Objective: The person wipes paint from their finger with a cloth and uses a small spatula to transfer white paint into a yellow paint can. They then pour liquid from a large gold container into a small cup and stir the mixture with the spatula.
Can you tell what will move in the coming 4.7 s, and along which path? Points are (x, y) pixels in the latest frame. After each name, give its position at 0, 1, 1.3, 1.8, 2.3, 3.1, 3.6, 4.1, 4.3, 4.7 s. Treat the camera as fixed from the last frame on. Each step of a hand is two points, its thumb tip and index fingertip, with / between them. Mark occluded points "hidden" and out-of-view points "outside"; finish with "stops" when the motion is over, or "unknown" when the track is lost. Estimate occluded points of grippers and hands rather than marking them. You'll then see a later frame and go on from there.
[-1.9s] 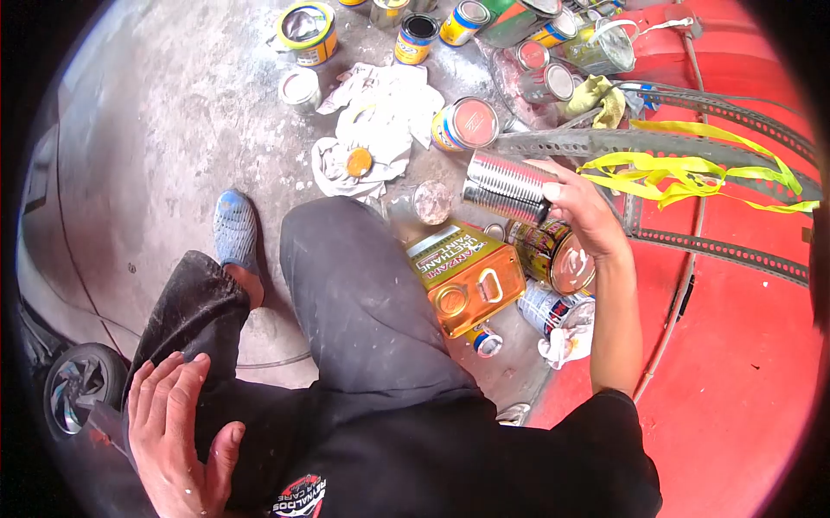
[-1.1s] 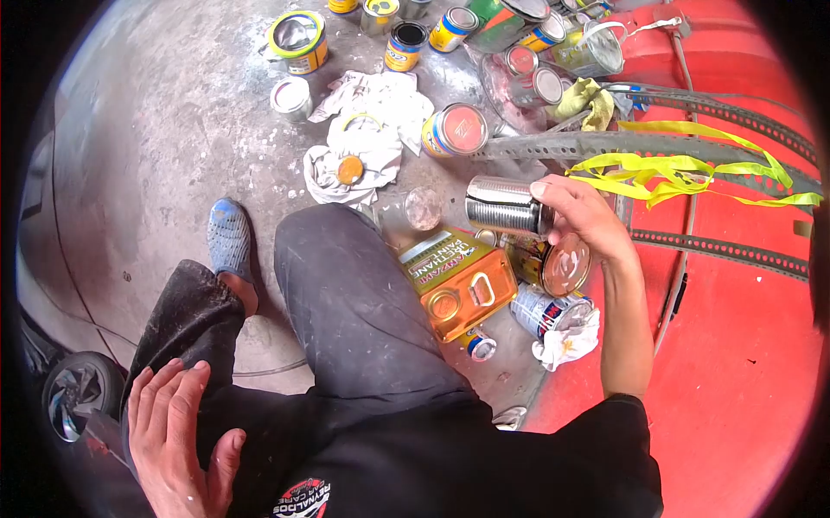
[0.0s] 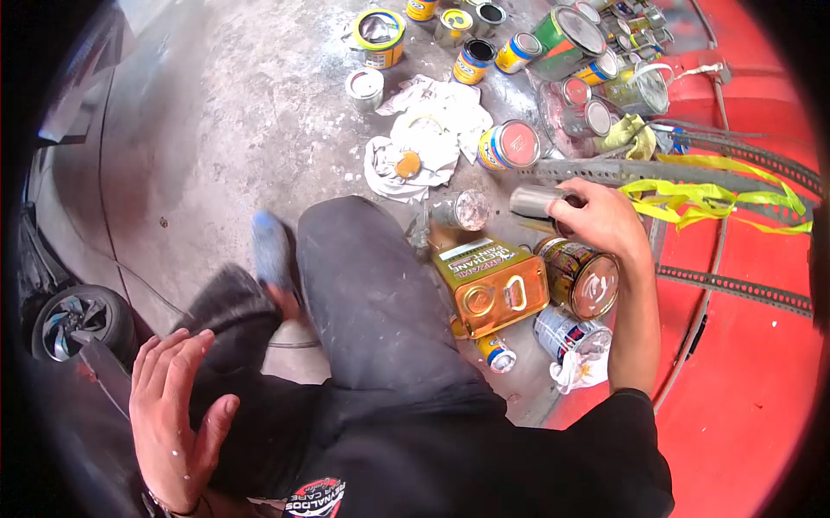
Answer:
ribbed silver tin can: (541, 206) hidden hidden hidden (573, 185) stops
large rectangular gold can: (488, 284) (488, 284) (488, 284) (488, 284) (502, 292) (512, 264) (539, 259) (542, 265) stops
left hand: (232, 404)/(199, 341) (467, 204)/(467, 190) (513, 229)/(531, 218) (560, 242)/(553, 220) (497, 341)/(556, 296) (509, 313)/(566, 277) (538, 306)/(583, 276) (545, 309)/(584, 282) (549, 310)/(585, 281) (552, 317)/(587, 290)
right hand: (555, 208)/(563, 201) (525, 412)/(550, 392) (443, 482)/(484, 469) (445, 468)/(462, 456) (515, 401)/(529, 391) (511, 365)/(517, 360) (506, 375)/(505, 376) stops

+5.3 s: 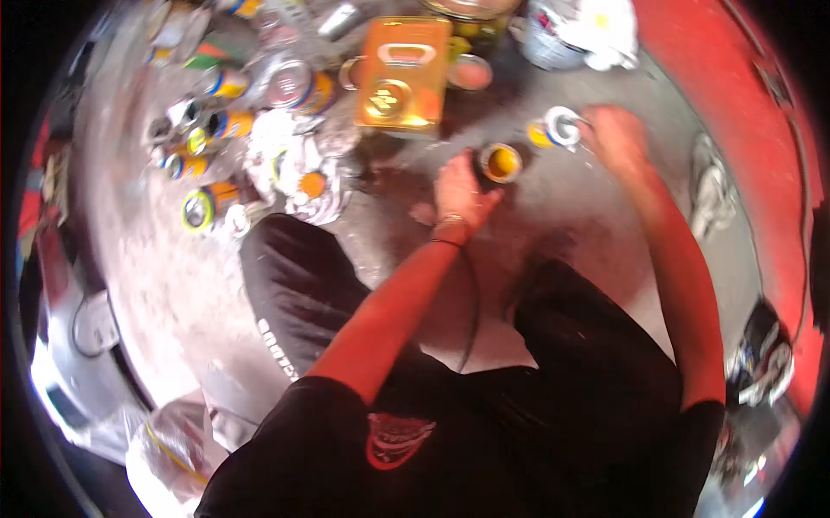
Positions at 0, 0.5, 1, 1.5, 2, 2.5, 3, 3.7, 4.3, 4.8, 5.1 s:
small cup of yellow paint: (499, 163) (499, 163) (500, 162) (500, 162) (497, 169) (483, 164) (479, 168) (496, 155) (502, 155) (502, 159) (498, 166)
left hand: (496, 193)/(468, 149) (501, 186)/(476, 139) (456, 301)/(451, 289) (533, 334)/(533, 317) (491, 394)/(499, 387) (488, 366)/(499, 352) (492, 322)/(492, 305) (490, 326)/(499, 307) stops
right hand: (580, 125)/(589, 127) (576, 131)/(578, 130) (575, 124)/(581, 124) (536, 191)/(542, 155) (477, 183)/(503, 150) (466, 183)/(476, 141) (468, 190)/(469, 146) (482, 175)/(491, 135) (488, 174)/(495, 134) (491, 178)/(497, 137) (490, 188)/(492, 146)

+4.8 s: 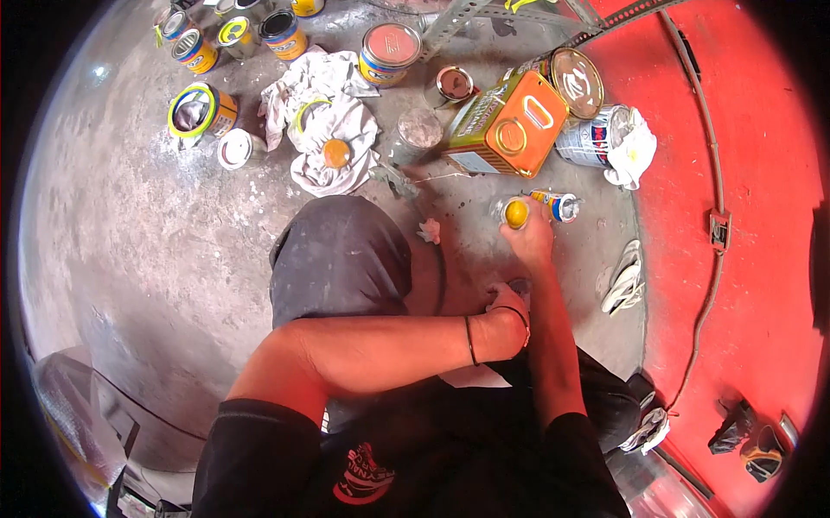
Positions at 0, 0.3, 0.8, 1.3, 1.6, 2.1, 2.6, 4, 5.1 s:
right hand: (506, 225)/(526, 197) (503, 232)/(520, 202) (509, 227)/(531, 204) (512, 226)/(535, 203) (506, 230)/(527, 206) (504, 224)/(525, 200) (503, 225)/(525, 198) (506, 228)/(529, 204) (618, 220)/(580, 190)

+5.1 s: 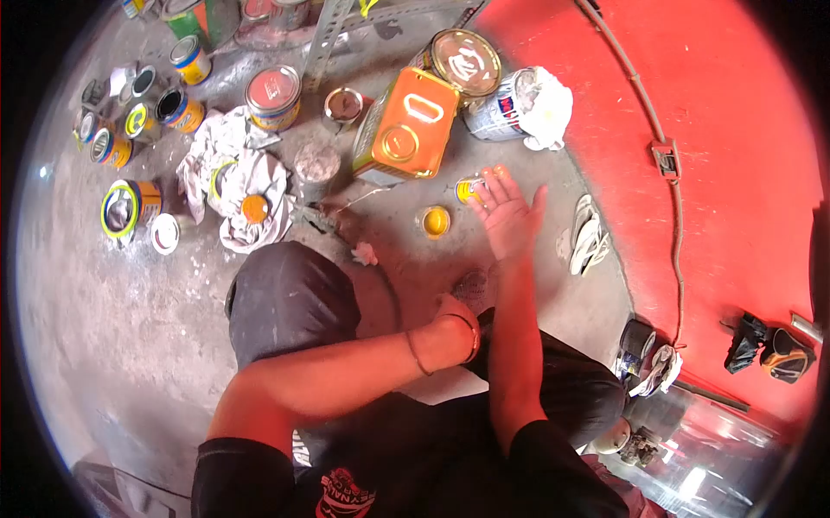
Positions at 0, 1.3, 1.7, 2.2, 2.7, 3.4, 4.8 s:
small cup of yellow paint: (434, 221) (434, 221) (434, 221) (434, 221) (434, 221) (434, 223) (495, 194)
paint-stained white cloth: (546, 110) (590, 277) (528, 209) (579, 94) (517, 80) (514, 88) (514, 88)
left hand: (451, 350)/(456, 340) (588, 278)/(592, 245) (576, 187)/(585, 205) (452, 129)/(409, 83) (458, 130)/(407, 90) (438, 246)/(413, 217) (485, 211)/(492, 177)
right hand: (544, 187)/(496, 168) (593, 302)/(569, 276) (648, 265)/(600, 230) (611, 116)/(619, 108) (535, 113)/(538, 90) (511, 187)/(514, 179) (518, 189)/(518, 187)

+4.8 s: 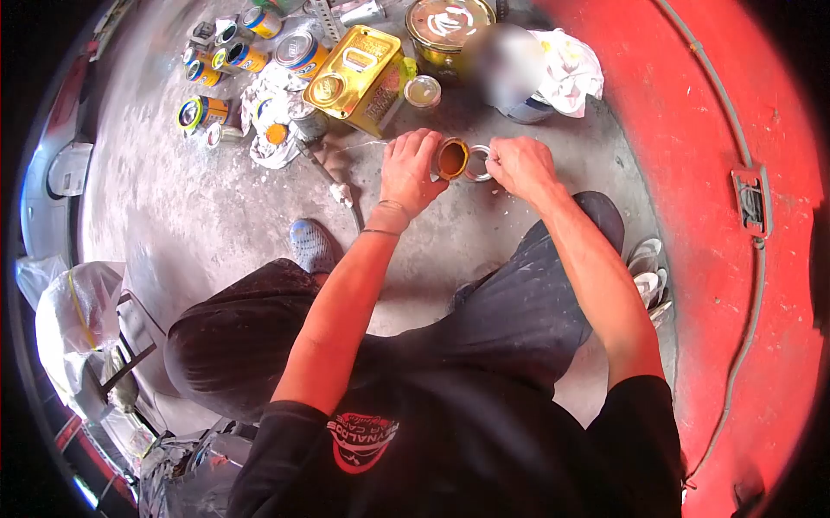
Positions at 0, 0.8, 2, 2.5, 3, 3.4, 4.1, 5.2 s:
small cup of yellow paint: (450, 158) (465, 158) (473, 158) (472, 158) (427, 172) (413, 163) (405, 164) (405, 164)
left hand: (440, 177)/(440, 135) (447, 173)/(462, 135) (453, 162)/(471, 137) (453, 165)/(473, 137) (429, 193)/(411, 160) (420, 182)/(399, 152) (285, 162)/(272, 173) (351, 72)/(358, 52)
right hand: (493, 164)/(498, 163) (498, 167)/(501, 166) (499, 165)/(501, 161) (498, 166)/(498, 162) (488, 158)/(493, 155) (488, 161)/(492, 158) (482, 164)/(487, 160) (492, 150)/(494, 140)

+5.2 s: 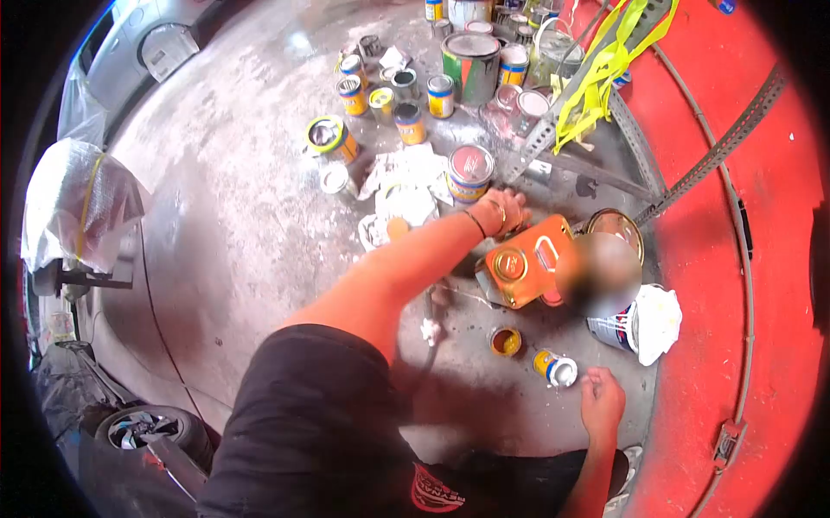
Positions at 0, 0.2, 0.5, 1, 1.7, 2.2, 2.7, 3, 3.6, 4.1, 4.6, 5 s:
small metal spatula: (585, 377) (593, 382) (601, 374) (616, 360) (617, 358) (614, 342) (595, 358) (614, 363) (603, 431) (568, 384) stops
small tin of dark red paint: (515, 215) (514, 216) (534, 185) (492, 414) (492, 388) (491, 389) (489, 391) (490, 430) (490, 430) (490, 430) (490, 430) hidden
small round dark red lid: hidden hidden hidden (457, 377) (484, 373) (484, 374) (484, 375) (458, 383) (516, 419) (525, 383) (533, 368) (552, 362)
left hand: (507, 229)/(521, 214) (506, 229)/(529, 207) (509, 194)/(526, 157) (436, 405)/(460, 374) (472, 389)/(491, 376) (471, 391)/(489, 368) (490, 392)/(485, 355) (448, 383)/(466, 371) (492, 402)/(542, 412) (521, 376)/(527, 377) (523, 363)/(522, 366) (542, 352)/(540, 361)
right hand: (589, 380)/(593, 372) (594, 383)/(597, 375) (595, 379)/(599, 370) (616, 367)/(618, 358) (617, 365)/(619, 354) (616, 349)/(617, 338) (596, 362)/(597, 347) (612, 372)/(615, 356) (601, 442)/(614, 427) (559, 391)/(575, 387) (563, 386)/(574, 379) (572, 394)/(564, 402)

